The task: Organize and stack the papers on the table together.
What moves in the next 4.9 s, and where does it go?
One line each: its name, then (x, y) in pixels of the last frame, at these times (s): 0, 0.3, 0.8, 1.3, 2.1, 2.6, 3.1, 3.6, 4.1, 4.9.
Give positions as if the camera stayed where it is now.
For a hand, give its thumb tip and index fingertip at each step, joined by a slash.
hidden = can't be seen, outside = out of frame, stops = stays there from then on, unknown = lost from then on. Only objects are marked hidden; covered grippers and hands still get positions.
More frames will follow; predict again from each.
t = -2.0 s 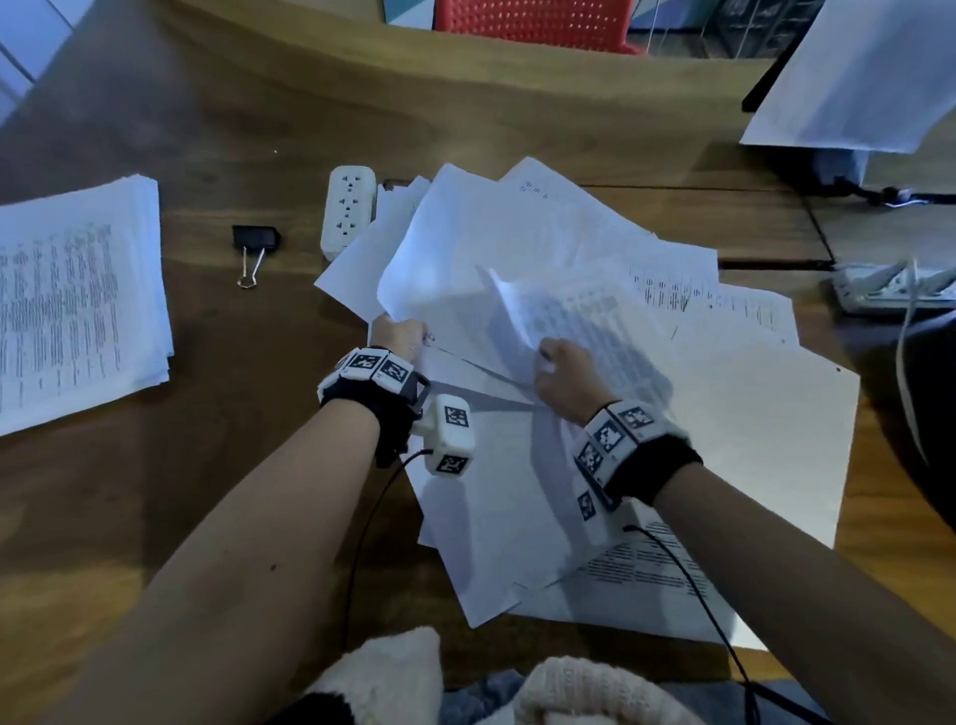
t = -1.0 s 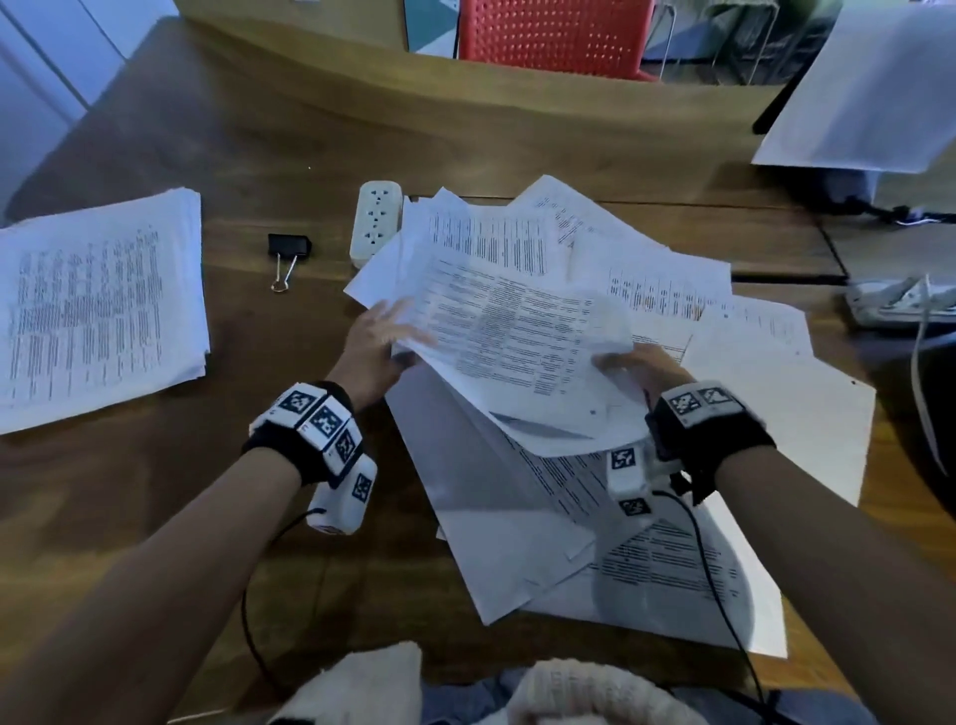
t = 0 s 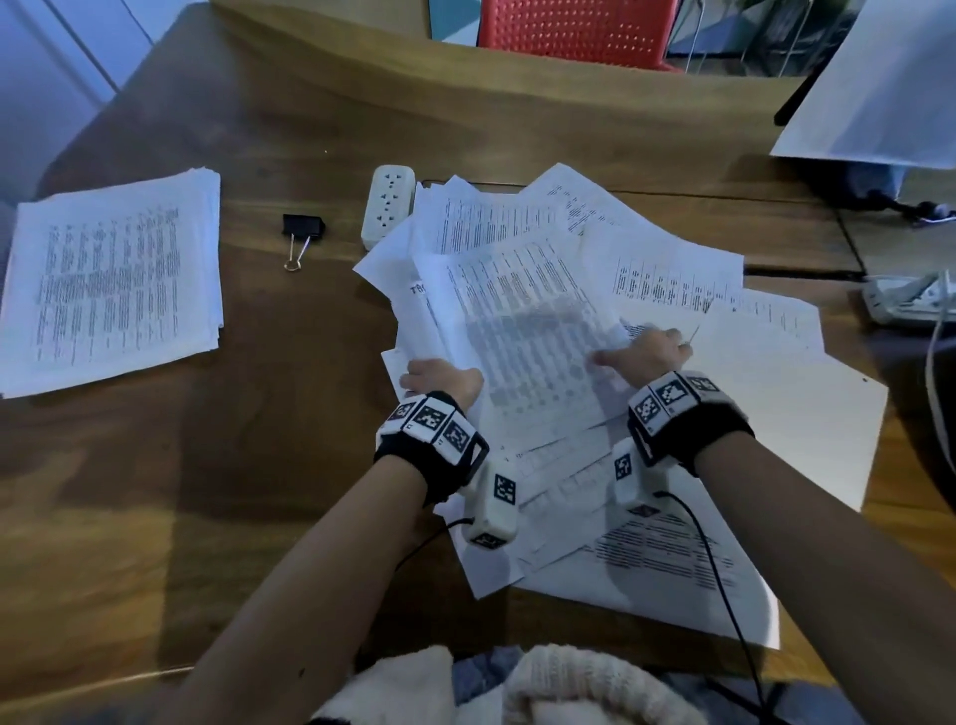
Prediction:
bundle of printed sheets: (523, 336) (515, 332) (533, 333) (496, 320) (508, 315) (501, 341) (497, 348) (523, 320) (479, 330) (527, 337)
left hand: (469, 377)/(417, 372) (471, 358)/(406, 371) (371, 340)/(364, 352) (415, 207)/(397, 229) (450, 304)/(433, 333) (455, 360)/(432, 362) (431, 364)/(423, 363) (391, 319)/(444, 360) (409, 343)/(415, 352) (458, 338)/(433, 353)
right hand: (588, 351)/(639, 349) (587, 363)/(589, 351) (609, 353)/(622, 358) (550, 356)/(575, 311) (578, 355)/(589, 360) (594, 360)/(604, 360) (666, 360)/(665, 375) (611, 327)/(603, 311) (593, 342)/(618, 292) (627, 355)/(617, 354)

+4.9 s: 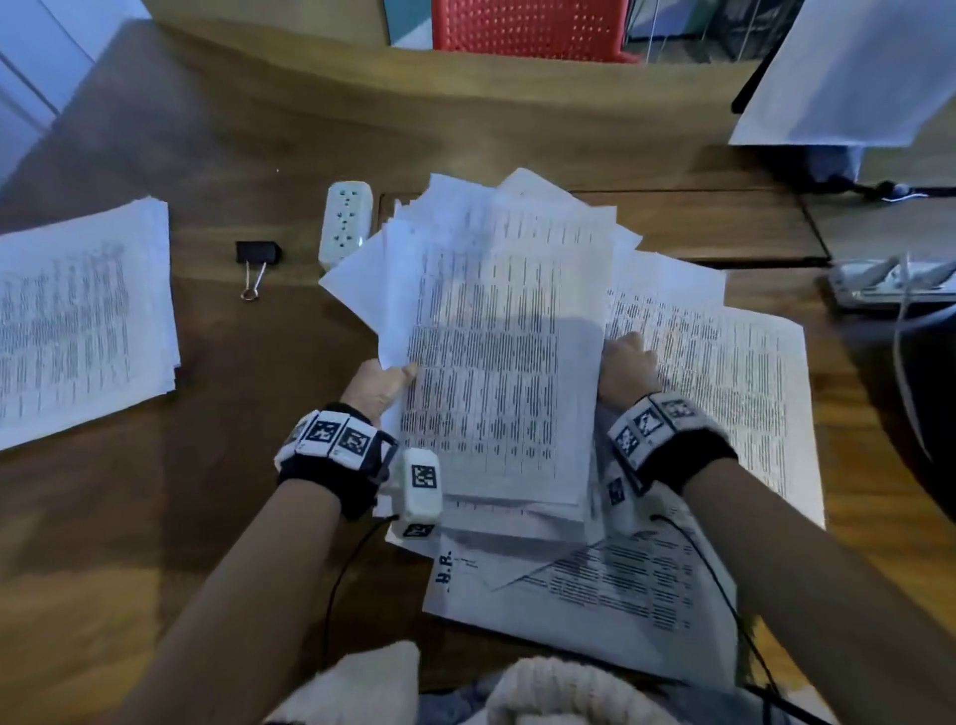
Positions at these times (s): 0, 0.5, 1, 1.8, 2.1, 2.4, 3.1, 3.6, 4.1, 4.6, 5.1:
bundle of printed sheets: (496, 351) (553, 348) (514, 355) (508, 231) (526, 155) (524, 259) (453, 247) (408, 320) (463, 440) (437, 437) (440, 472)
printed sheet marked H.R.: (590, 595) (590, 595) (590, 595) (590, 595) (590, 595) (590, 595) (558, 543) (543, 535) (588, 602) (583, 423) (479, 399)
left hand: (425, 359)/(402, 374) (463, 349)/(441, 352) (444, 349)/(404, 316) (458, 300)/(447, 294) (423, 217)/(405, 198) (458, 300)/(449, 271) (397, 297)/(388, 305) (359, 350)/(346, 352) (404, 449)/(387, 444) (390, 447)/(366, 444) (342, 411)/(375, 431)
right hand: (598, 362)/(589, 361) (635, 360)/(623, 362) (668, 357)/(738, 375) (591, 287)/(592, 259) (612, 236)/(636, 202) (581, 302)/(588, 272) (536, 407)/(559, 368) (580, 400)/(586, 387) (556, 433)/(583, 431) (607, 354)/(651, 363) (547, 326)/(549, 325)

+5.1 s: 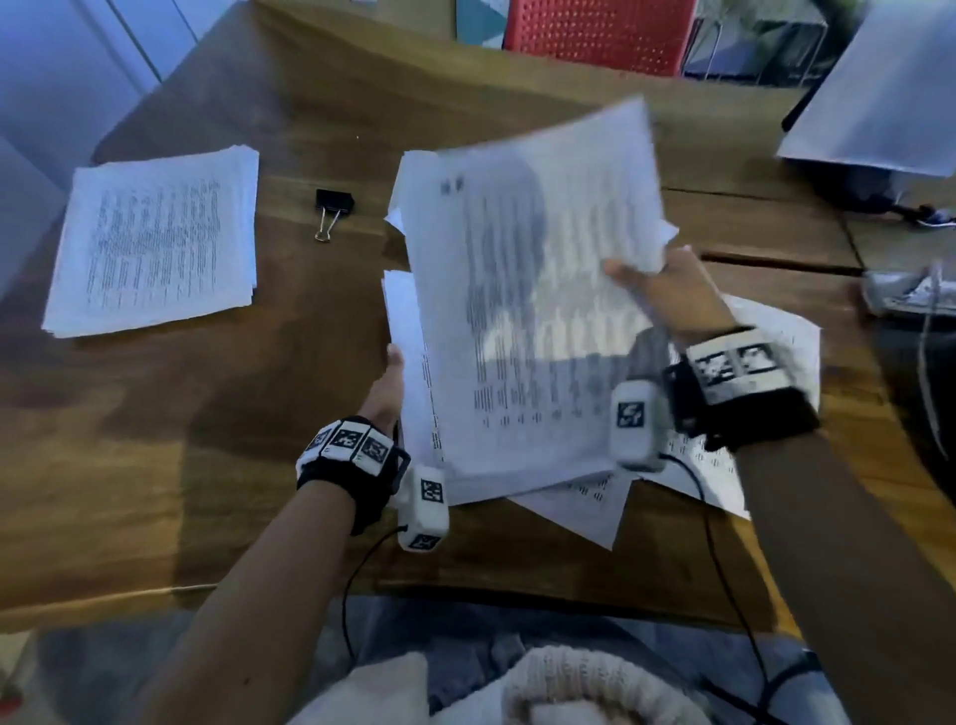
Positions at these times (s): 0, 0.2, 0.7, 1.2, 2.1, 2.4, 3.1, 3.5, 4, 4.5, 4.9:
thick stack of printed papers: (157, 241) (157, 241) (157, 241) (157, 241) (157, 241) (171, 245) (210, 267) (198, 277) stops
bundle of printed sheets: (478, 404) (503, 386) (458, 242) (382, 224) (131, 190) (163, 238) (208, 263) (198, 277) stops
printed sheet marked H.R.: (538, 306) (507, 386) (465, 247) (370, 225) (111, 182) (149, 234) (199, 265) (194, 279) stops
bundle of sheets marked ADMIN: (488, 216) (488, 216) (488, 216) (488, 216) (488, 216) (488, 216) (488, 216) (488, 216) (502, 200) (469, 230) (470, 256)
left hand: (400, 334)/(420, 367) (438, 328)/(430, 376) (390, 276)/(383, 277) (329, 262)/(317, 251) (12, 215)/(22, 207) (69, 269)/(61, 269) (152, 288)/(99, 275) (372, 264)/(379, 268) (440, 237)/(448, 250) (414, 299)/(420, 295) (390, 319)/(403, 309)
right hand: (599, 266)/(599, 271) (536, 342)/(557, 357) (546, 267)/(539, 264) (473, 247)/(472, 193) (224, 241)/(234, 234) (235, 280)/(258, 263) (283, 305)/(310, 275) (499, 307)/(519, 285) (551, 311)/(552, 301) (539, 296)/(546, 289) (596, 183)/(589, 175)

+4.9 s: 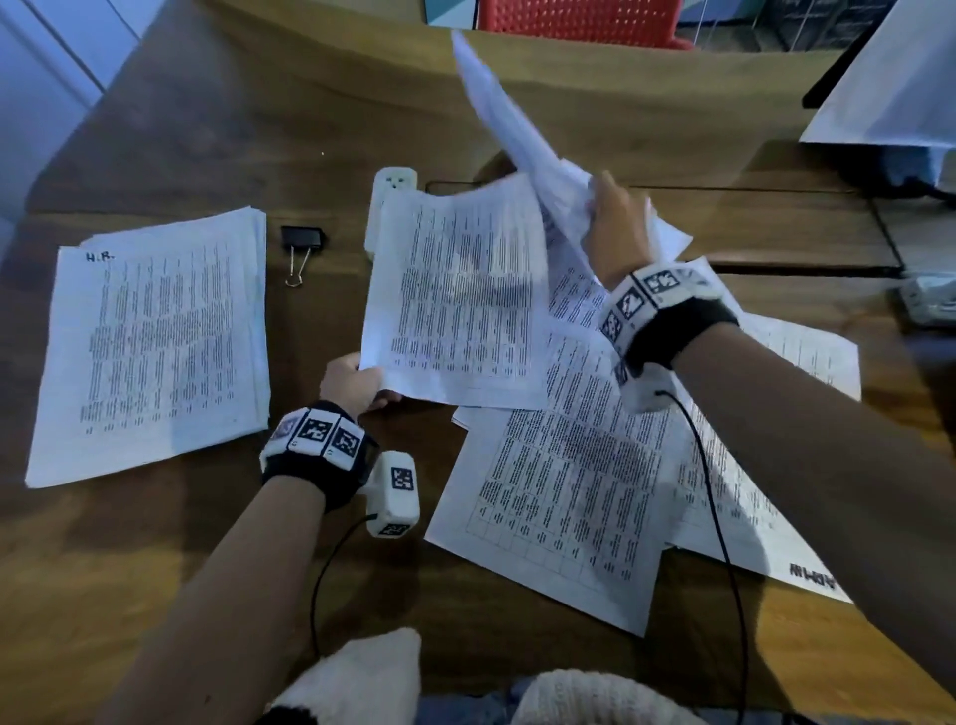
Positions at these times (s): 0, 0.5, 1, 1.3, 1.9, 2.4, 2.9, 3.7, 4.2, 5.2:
bundle of sheets marked ADMIN: (460, 296) (497, 266) (514, 326) (554, 370) (546, 366) (531, 375) (544, 389) (522, 197) (467, 285) (229, 269)
left hand: (377, 373)/(391, 359) (380, 328)/(426, 355) (425, 376)/(439, 371) (464, 393)/(441, 364) (496, 406)/(441, 384) (453, 384)/(440, 380) (473, 398)/(428, 368) (426, 281)/(429, 255) (360, 271)/(358, 246) (93, 242)/(111, 264)
right hand: (602, 212)/(591, 201) (606, 318)/(617, 301) (611, 395)/(672, 388) (644, 401)/(677, 399) (636, 409)/(658, 372) (627, 354)/(624, 349) (626, 367)/(673, 373) (625, 267)/(630, 232) (573, 248)/(606, 207) (191, 203)/(58, 81)

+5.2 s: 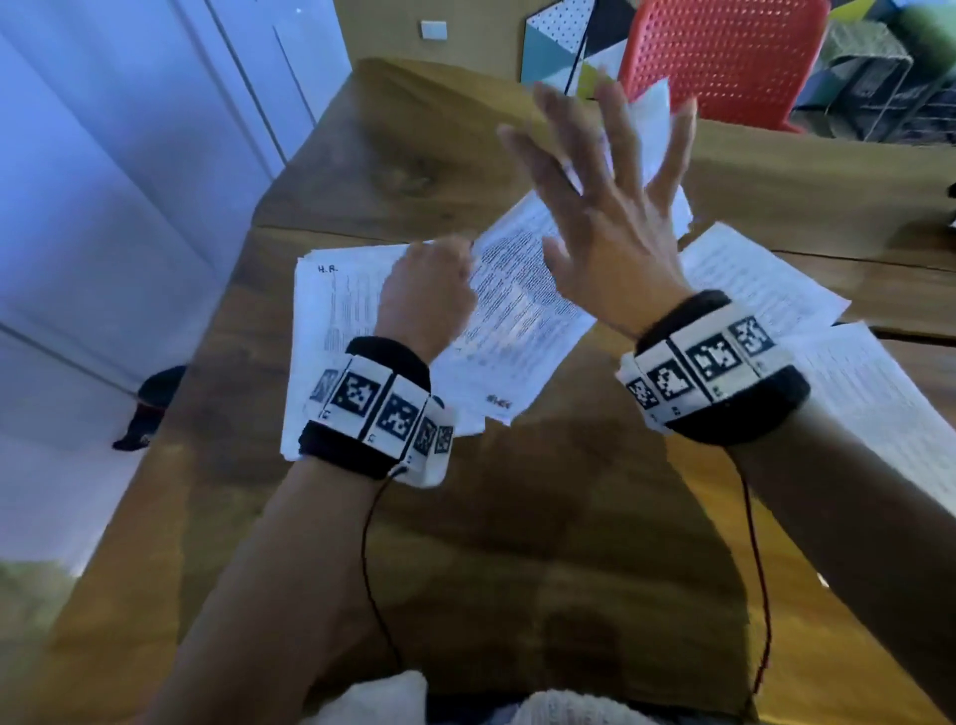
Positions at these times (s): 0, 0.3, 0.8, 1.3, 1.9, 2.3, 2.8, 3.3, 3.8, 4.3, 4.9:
thick stack of printed papers: (344, 326) (344, 326) (344, 326) (344, 326) (422, 367) (379, 372) stops
bundle of sheets marked ADMIN: (523, 292) (423, 231) (421, 286) (397, 329) (422, 357) (381, 365) stops
small bunch of printed sheets: (881, 396) (881, 396) (881, 396) (881, 396) (881, 396) (868, 435) (877, 439) (755, 334) (682, 377) (685, 377) (709, 252)
left hand: (449, 261)/(458, 279) (301, 188)/(242, 113) (318, 355)/(281, 368) (344, 356)/(304, 360) (377, 390)/(304, 377) (558, 347)/(520, 327) (684, 322)/(611, 334) (664, 334)/(644, 334) (589, 312)/(589, 342) (648, 375)/(633, 355) (641, 247)/(605, 252)
right hand: (561, 240)/(521, 147) (467, 154)/(479, 179) (492, 306)/(476, 303) (451, 355)/(476, 324) (504, 381)/(526, 365) (715, 407)/(752, 374) (814, 404)/(805, 405) (792, 335)/(767, 323) (725, 452)/(687, 439) (712, 399)/(702, 333) (818, 270)/(836, 260)

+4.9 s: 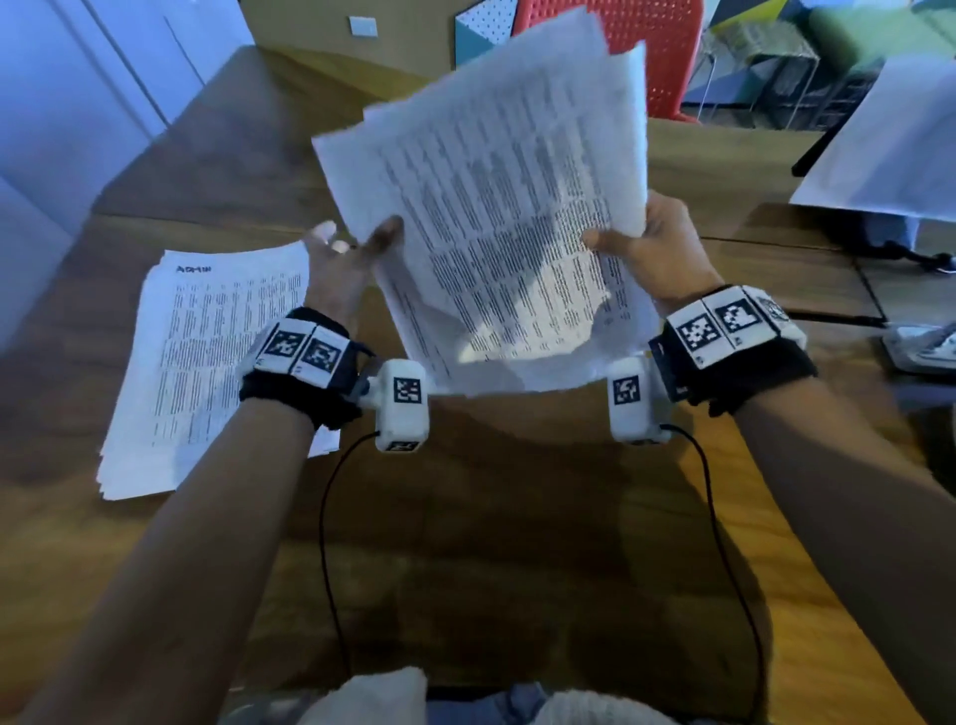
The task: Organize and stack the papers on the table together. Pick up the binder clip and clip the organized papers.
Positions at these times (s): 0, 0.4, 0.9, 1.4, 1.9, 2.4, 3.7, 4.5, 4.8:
thick stack of printed papers: (209, 359) (209, 359) (209, 359) (209, 359) (257, 357) (249, 353) (478, 303) (487, 278) (502, 300)
small bunch of printed sheets: (508, 224) (492, 262) (486, 260) (399, 188) (277, 350) (270, 350) (487, 294) (493, 272) (510, 293)
left hand: (403, 215)/(391, 224) (404, 231)/(386, 226) (386, 202)/(370, 202) (275, 235)/(262, 232) (140, 348)/(128, 337) (165, 374)/(128, 372) (372, 210)/(319, 184) (389, 253)/(376, 224) (403, 236)/(383, 222)
right hand: (574, 234)/(590, 223) (559, 244)/(582, 218) (563, 242)/(581, 223) (450, 274)/(456, 258) (296, 381)/(342, 353) (267, 366)/(292, 341) (593, 254)/(611, 157) (567, 290)/(578, 252) (603, 296)/(628, 253)

